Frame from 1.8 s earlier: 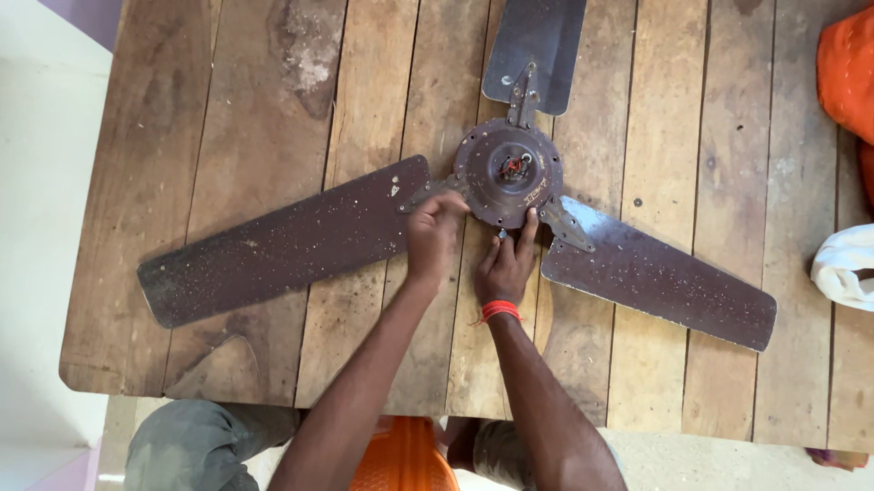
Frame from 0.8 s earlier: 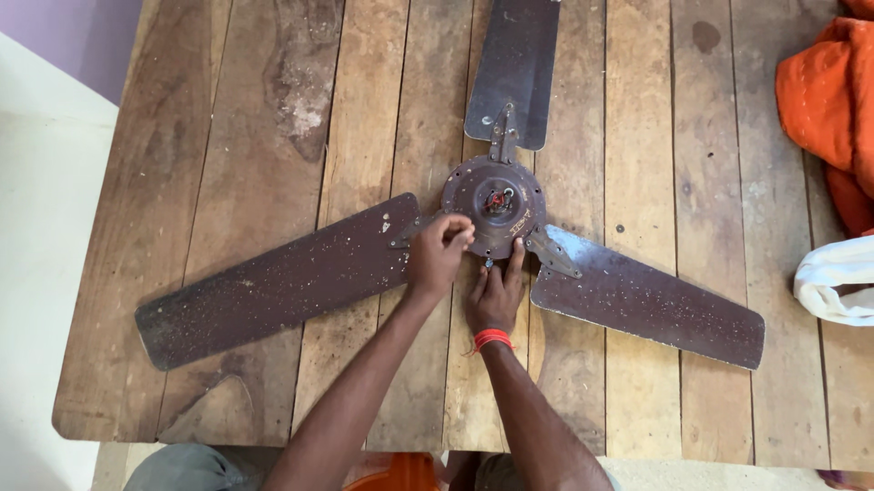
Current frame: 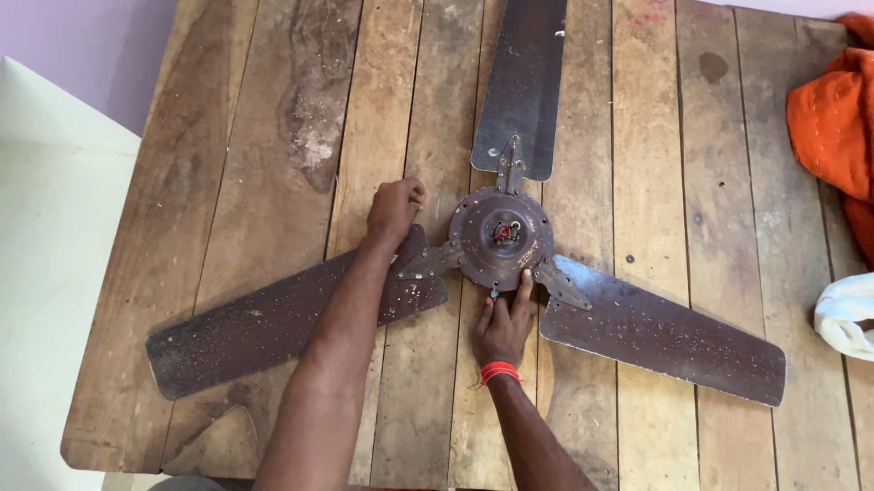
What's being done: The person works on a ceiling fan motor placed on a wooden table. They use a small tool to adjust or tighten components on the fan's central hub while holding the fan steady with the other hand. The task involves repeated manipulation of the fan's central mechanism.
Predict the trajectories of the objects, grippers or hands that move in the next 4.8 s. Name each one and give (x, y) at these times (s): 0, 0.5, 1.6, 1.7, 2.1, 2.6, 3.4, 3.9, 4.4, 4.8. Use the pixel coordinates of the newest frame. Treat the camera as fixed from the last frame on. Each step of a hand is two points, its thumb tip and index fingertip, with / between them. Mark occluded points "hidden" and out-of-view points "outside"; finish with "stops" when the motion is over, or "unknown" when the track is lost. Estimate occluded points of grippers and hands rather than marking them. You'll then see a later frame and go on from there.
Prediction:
small screwdriver: (493, 295) hidden (525, 274) (537, 252) (541, 238) (530, 238) stops
left hand: (415, 199)/(421, 187) (490, 312)/(491, 280) (499, 303)/(488, 262) (503, 306)/(489, 263) (504, 306)/(492, 263) stops
right hand: (489, 300)/(492, 304) (506, 303)/(517, 279) (511, 277)/(513, 286) (520, 255)/(533, 268) (523, 242)/(562, 217) (525, 239)/(532, 229) (520, 233)/(530, 220) (528, 230)/(536, 222) (525, 230)/(531, 227) (520, 231)/(529, 221)

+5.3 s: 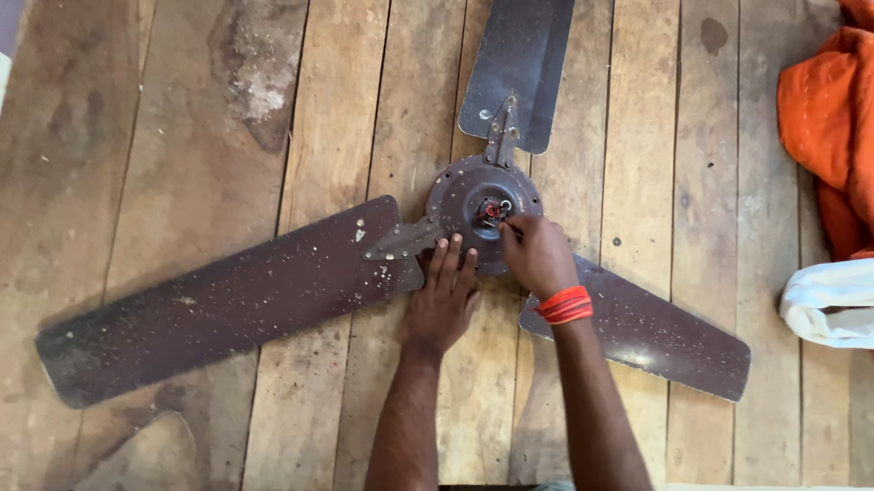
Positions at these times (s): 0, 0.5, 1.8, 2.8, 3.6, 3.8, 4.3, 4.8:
right hand: (503, 224)/(506, 231) (506, 233)/(503, 236) (499, 230)/(502, 224) (490, 223)/(511, 254) (483, 215)/(492, 252) (482, 218)/(491, 253) (484, 222)/(501, 255) (486, 225)/(498, 256)

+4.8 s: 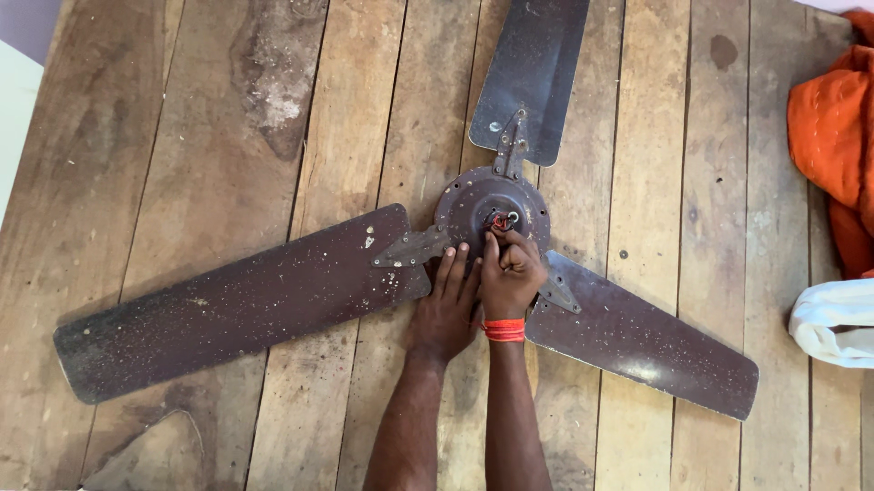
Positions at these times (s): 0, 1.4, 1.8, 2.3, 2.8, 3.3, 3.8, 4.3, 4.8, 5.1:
small screwdriver: (497, 237) (497, 239) (537, 269) (542, 273) stops
right hand: (491, 236)/(502, 267) (494, 239)/(505, 270) (546, 276)/(547, 277) (549, 276)/(548, 269) (548, 274)/(550, 262) (539, 273)/(542, 260) (536, 271)/(546, 265) (538, 269)/(542, 256) (538, 273)/(542, 258) (531, 265)/(546, 268)

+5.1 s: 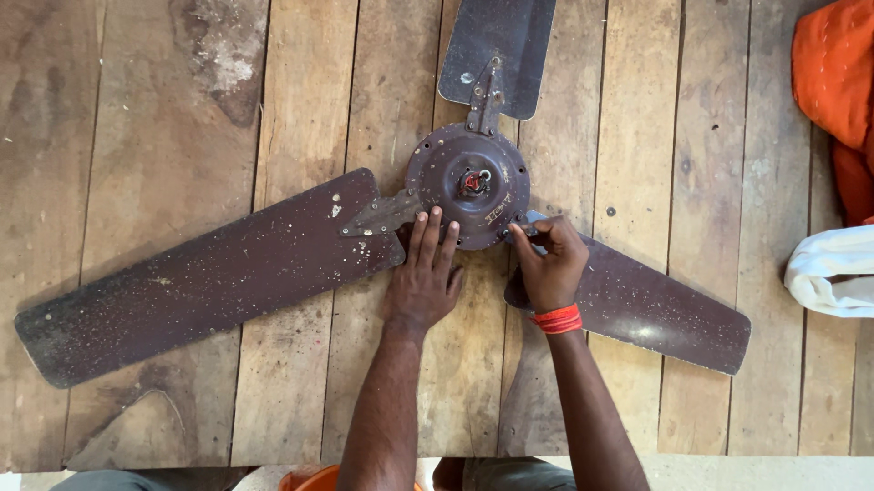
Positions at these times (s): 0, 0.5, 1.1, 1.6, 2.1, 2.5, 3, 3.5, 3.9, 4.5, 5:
right hand: (513, 227)/(530, 230) (521, 229)/(521, 212) (517, 231)/(533, 224) (522, 236)/(529, 222) (513, 233)/(528, 225) (522, 236)/(522, 220) (526, 234)/(533, 226) (523, 240)/(531, 229) (522, 235)/(520, 221) (519, 235)/(524, 231) (535, 236)/(532, 224)

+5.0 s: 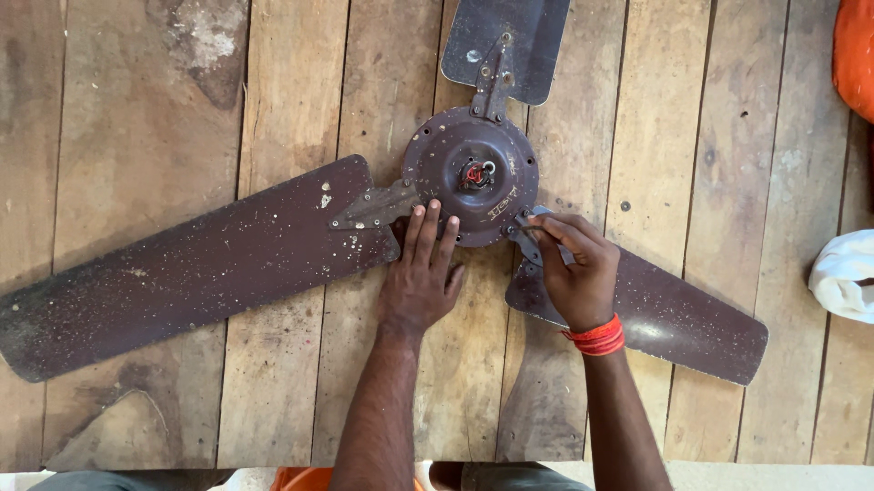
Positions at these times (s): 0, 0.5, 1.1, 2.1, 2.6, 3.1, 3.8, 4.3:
small screwdriver: (533, 222) (534, 218) (546, 210) (546, 209) (544, 208) (557, 209) (561, 201) (556, 202)
right hand: (541, 231)/(538, 218) (531, 230)/(540, 220) (552, 212)/(559, 203) (547, 210)/(553, 207) (548, 208)/(547, 202) (552, 208)/(564, 204) (564, 207)/(568, 200) (561, 205)/(562, 199)

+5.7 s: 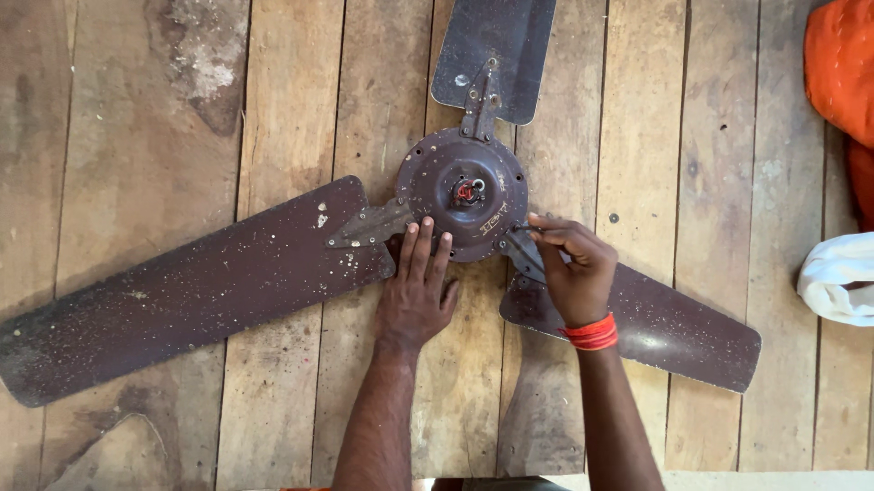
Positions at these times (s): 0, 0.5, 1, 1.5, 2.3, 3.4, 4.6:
small screwdriver: (531, 228) (537, 220) (538, 227) (541, 239) (546, 218) (543, 214) (548, 224)
right hand: (536, 235)/(538, 236) (540, 227)/(545, 210) (539, 228)/(539, 237) (547, 252)/(545, 240) (548, 217)/(548, 212) (548, 206)/(546, 197) (559, 225)/(553, 222)

